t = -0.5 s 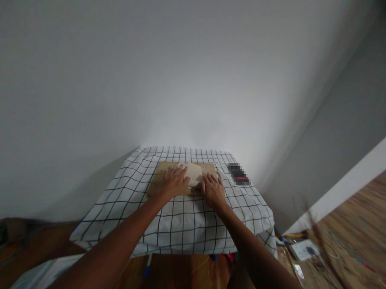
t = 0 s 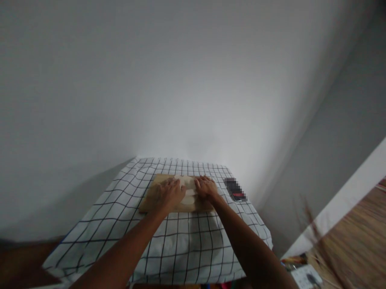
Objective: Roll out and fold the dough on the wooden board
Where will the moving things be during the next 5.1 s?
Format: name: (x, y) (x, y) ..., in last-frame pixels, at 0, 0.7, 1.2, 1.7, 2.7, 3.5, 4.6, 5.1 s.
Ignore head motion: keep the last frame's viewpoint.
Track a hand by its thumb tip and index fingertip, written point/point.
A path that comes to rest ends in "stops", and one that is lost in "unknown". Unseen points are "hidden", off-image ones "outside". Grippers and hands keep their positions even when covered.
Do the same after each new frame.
wooden rolling pin: (189, 193) (190, 191) (190, 204) (187, 188) (189, 201) (188, 185) (190, 190) (189, 184)
left hand: (183, 186)/(181, 182) (182, 185)/(181, 178) (182, 189)/(184, 182) (182, 181)/(181, 181) (186, 188)/(187, 184) (184, 175)/(180, 178) (186, 185)/(186, 183) (186, 171)/(185, 173)
right hand: (196, 181)/(197, 181) (198, 183)/(195, 180) (197, 196)/(197, 190) (193, 178)/(192, 175) (196, 191)/(196, 189) (190, 172)/(191, 175) (197, 182)/(196, 182) (195, 175)/(197, 177)

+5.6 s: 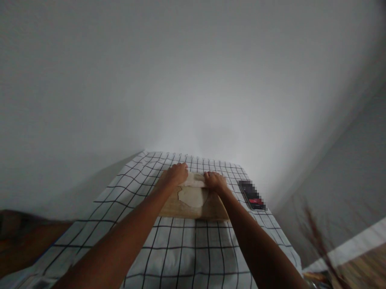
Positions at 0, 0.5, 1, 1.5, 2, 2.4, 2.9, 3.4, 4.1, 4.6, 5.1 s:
wooden rolling pin: (195, 183) (196, 189) (198, 189) (199, 193) (200, 194) (199, 196) (201, 193) (200, 189) (203, 201) (199, 204) (197, 206)
left hand: (186, 169)/(187, 169) (184, 178)/(189, 175) (172, 182)/(173, 177) (173, 181)/(174, 177) (174, 181)/(174, 177) (173, 181)/(174, 176) (174, 181)/(174, 177) (173, 178)/(174, 175) (205, 179)/(209, 174) (204, 184)/(207, 176) (196, 193)/(202, 182)
right hand: (206, 176)/(206, 177) (198, 194)/(206, 187) (221, 193)/(229, 205) (223, 197)/(233, 207) (222, 199)/(233, 207) (222, 201)/(234, 208) (223, 202)/(234, 210) (217, 201)/(229, 208) (212, 204)/(220, 213) (209, 212)/(214, 214) (206, 219)/(211, 212)

